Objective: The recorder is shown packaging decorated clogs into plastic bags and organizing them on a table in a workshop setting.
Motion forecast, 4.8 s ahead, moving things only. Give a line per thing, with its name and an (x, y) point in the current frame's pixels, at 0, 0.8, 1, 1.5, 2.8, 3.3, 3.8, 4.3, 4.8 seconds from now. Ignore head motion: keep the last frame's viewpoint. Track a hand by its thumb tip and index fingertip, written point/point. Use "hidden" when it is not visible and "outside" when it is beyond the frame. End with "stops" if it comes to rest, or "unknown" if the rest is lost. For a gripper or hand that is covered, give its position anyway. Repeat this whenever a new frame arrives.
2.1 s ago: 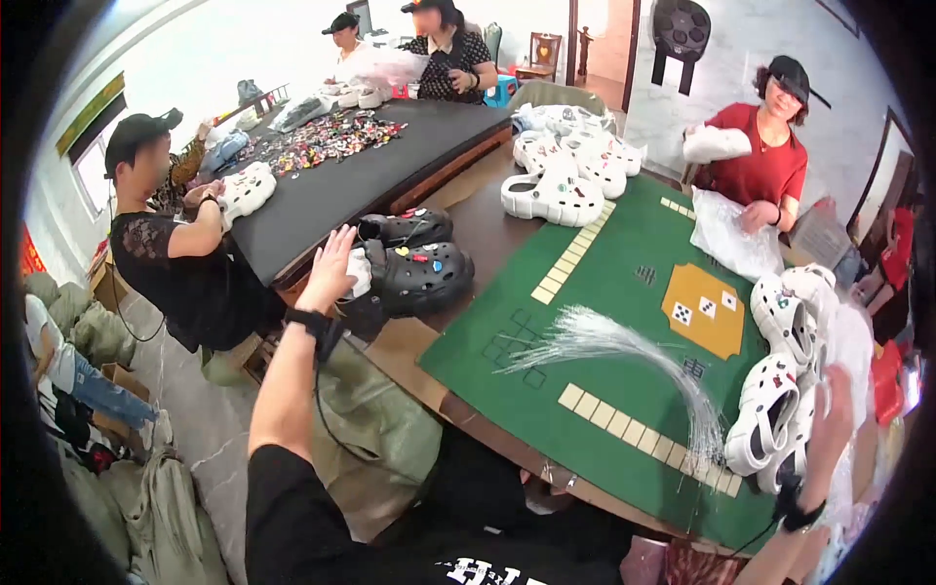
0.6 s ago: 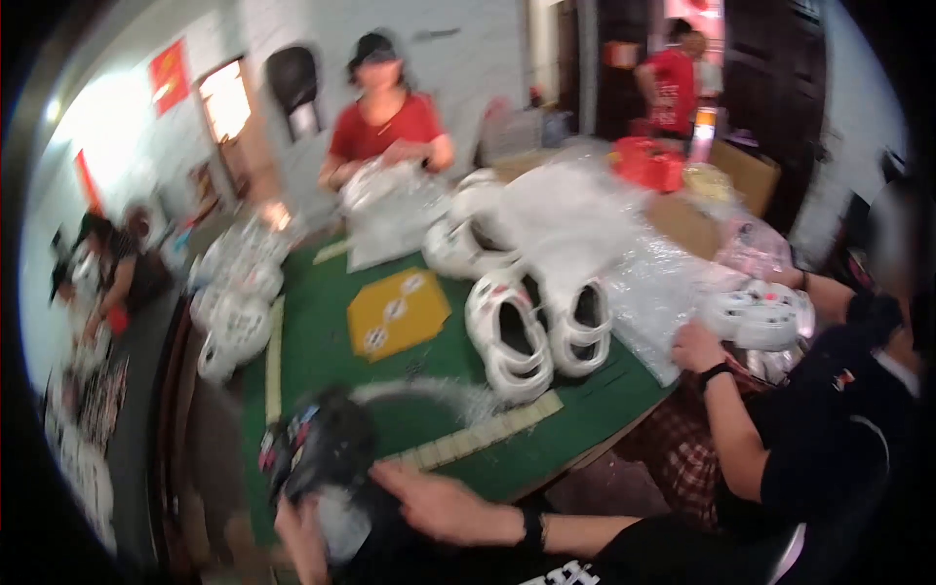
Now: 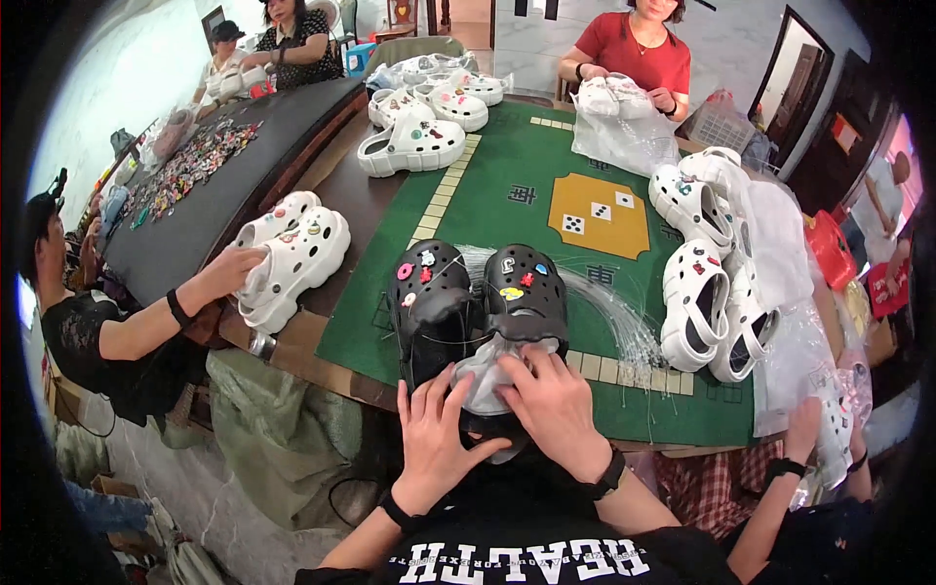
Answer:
translucent white plastic bag: (490, 373) (450, 413) (460, 407) (502, 358) (535, 330) (770, 198) (761, 228) stops
left hand: (501, 436)/(465, 375) (433, 425)/(427, 389) (418, 412)/(403, 384) (352, 387)/(345, 351) (342, 275)/(354, 236) (331, 258)/(338, 242) (394, 375)/(399, 362) (541, 443)/(549, 408) (521, 422)/(535, 403)
right hand: (511, 388)/(511, 359) (645, 382)/(618, 374) (631, 399)/(607, 364) (668, 348)/(658, 354) (663, 354)/(661, 329) (785, 279)/(778, 273) (770, 270)/(755, 254) (624, 263)/(624, 263) (654, 262)/(653, 267)

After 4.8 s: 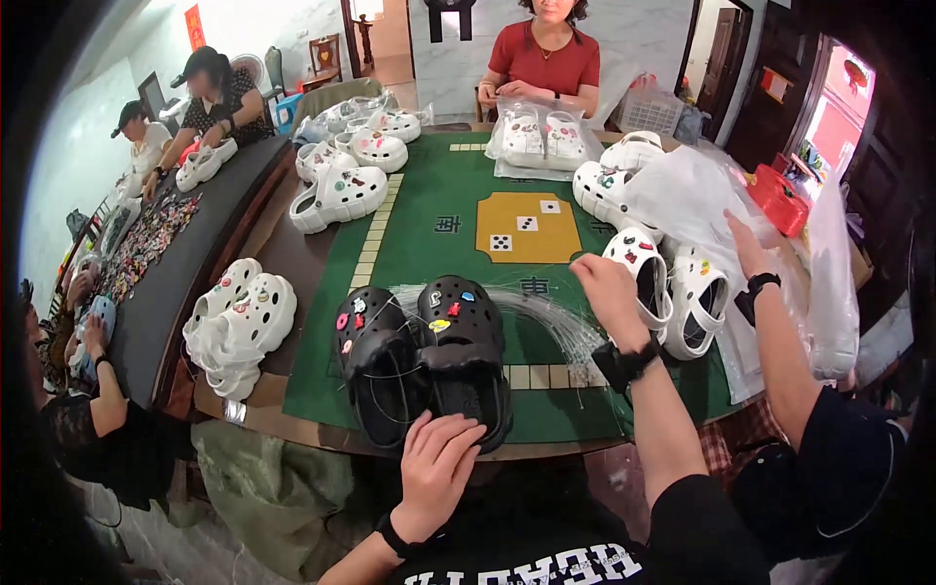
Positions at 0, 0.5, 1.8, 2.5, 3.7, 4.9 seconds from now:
thin clear plastic tie: (567, 269) (548, 428) (431, 372) (437, 394) hidden (361, 405)
left hand: (473, 448)/(479, 428) (505, 380)/(525, 371) (450, 436)/(462, 424) (434, 429)/(443, 416) (387, 456)/(390, 445) (366, 433)/(378, 423)
right hand: (578, 265)/(580, 270) (576, 438)/(573, 429) (458, 338)/(457, 331) (475, 375)/(465, 370) (440, 329)/(432, 323) (346, 385)/(342, 387)

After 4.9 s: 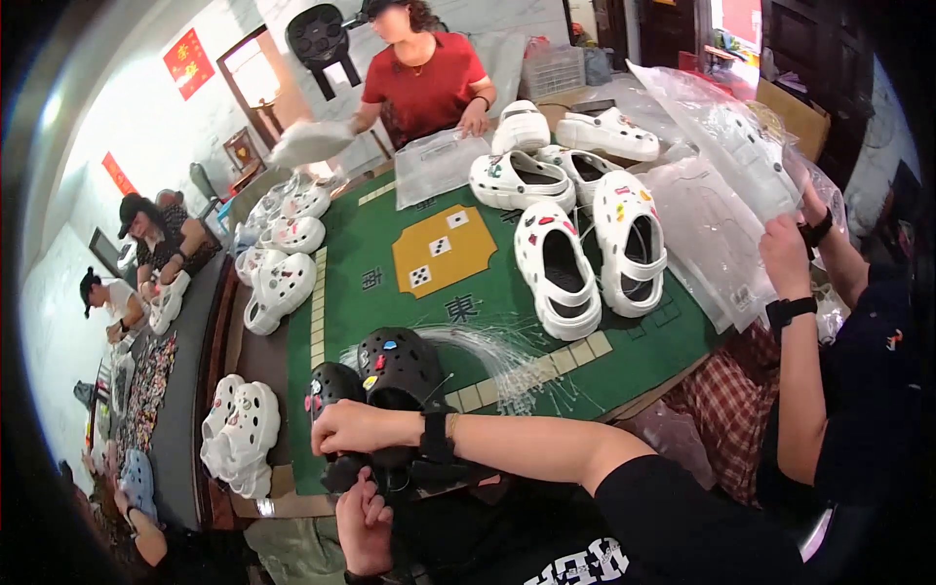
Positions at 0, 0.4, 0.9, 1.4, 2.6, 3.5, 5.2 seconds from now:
thin clear plastic tie: (344, 465) hidden hidden hidden (399, 443) (360, 458) (398, 458)
left hand: (356, 487)/(365, 476) (350, 486)/(360, 485) (351, 474)/(365, 463) (337, 441)/(339, 428) (373, 463)/(371, 456) (347, 481)/(350, 470) (385, 493)/(399, 499)
right hand: (324, 452)/(324, 455) (332, 459)/(325, 456) (325, 416)/(337, 408) (329, 425)/(345, 420) (391, 454)/(397, 446) (382, 453)/(391, 444) unknown

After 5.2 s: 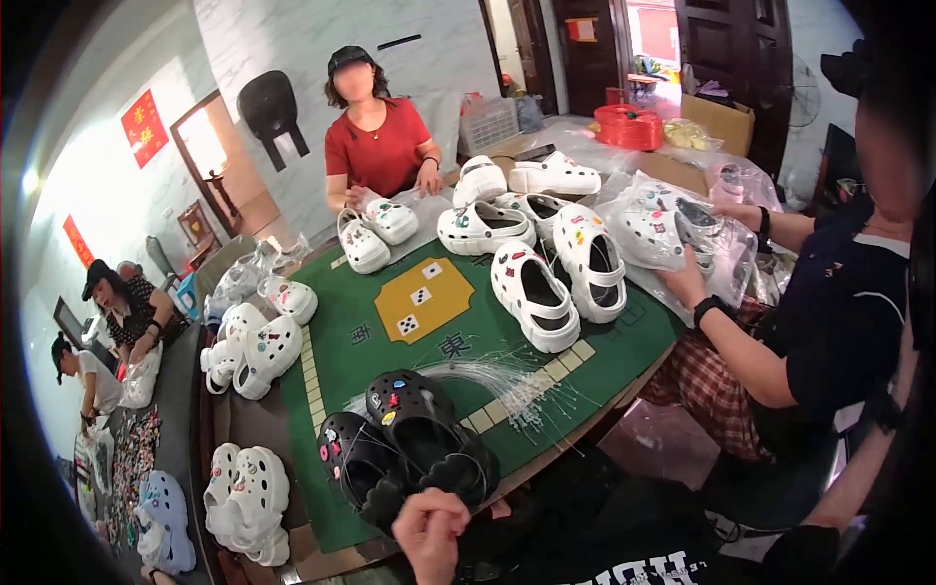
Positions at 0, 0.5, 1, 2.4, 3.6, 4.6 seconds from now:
pair of black decorated clogs: (405, 450) (405, 450) (405, 450) (390, 350) (546, 199) (546, 199)
thin clear plastic tie: (436, 480) (408, 502) hidden hidden hidden hidden
left hand: (441, 504)/(454, 509) (284, 512)/(297, 513) (303, 492)/(311, 494) (225, 557)/(231, 552) (423, 476)/(433, 473) (259, 399)/(259, 388)

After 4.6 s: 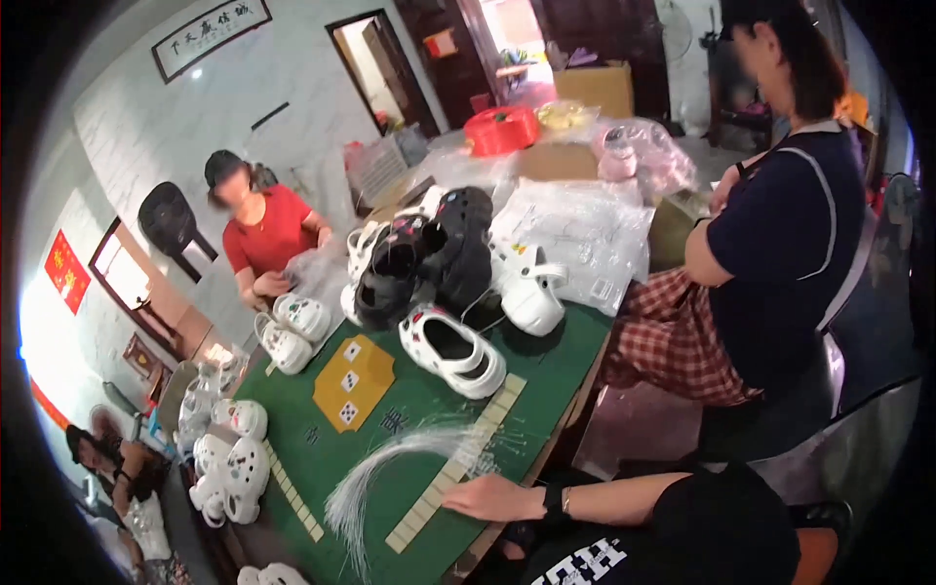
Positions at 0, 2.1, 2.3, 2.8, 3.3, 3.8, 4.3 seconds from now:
pair of white decorated clogs: (271, 576) (389, 559) (389, 566) (385, 553) (413, 541) stops
translucent white plastic bag: hidden (418, 567) (401, 519) (391, 482) (353, 545) outside (363, 528)
left hand: (254, 526)/(249, 517) (411, 560)/(370, 544) (447, 564)/(358, 567) (473, 541)/(378, 548) outside outside outside/(311, 578)
right hand: (450, 511)/(451, 507) (450, 524)/(421, 515) (425, 488)/(405, 474) (443, 480)/(415, 466) (464, 485)/(432, 504) (460, 519)/(444, 513) (455, 496)/(420, 489)

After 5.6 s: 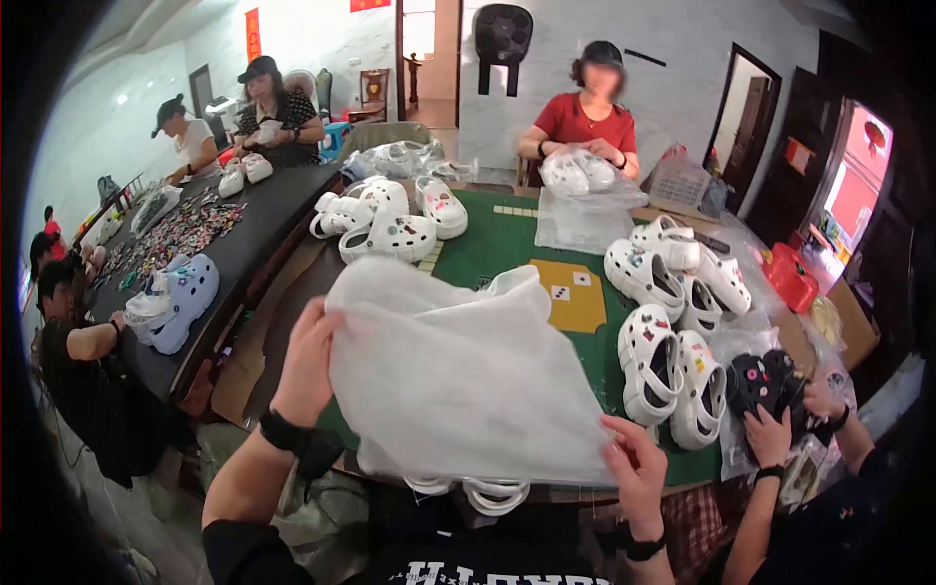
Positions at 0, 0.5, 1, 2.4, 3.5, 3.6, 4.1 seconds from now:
translucent white plastic bag: (461, 383) (464, 420) (472, 428) (741, 316) (734, 335) stops
left hand: (346, 316)/(350, 302) (365, 334)/(352, 311) (438, 370)/(438, 335) (359, 397)/(364, 380) (359, 495)/(366, 488) (388, 477)/(390, 467) (392, 508)/(399, 502)
right hand: (601, 454)/(599, 426) (595, 465)/(590, 445) (595, 473)/(600, 451) (754, 373)/(743, 380) (659, 530)/(656, 507) (641, 506)/(630, 477) (604, 500)/(617, 465)

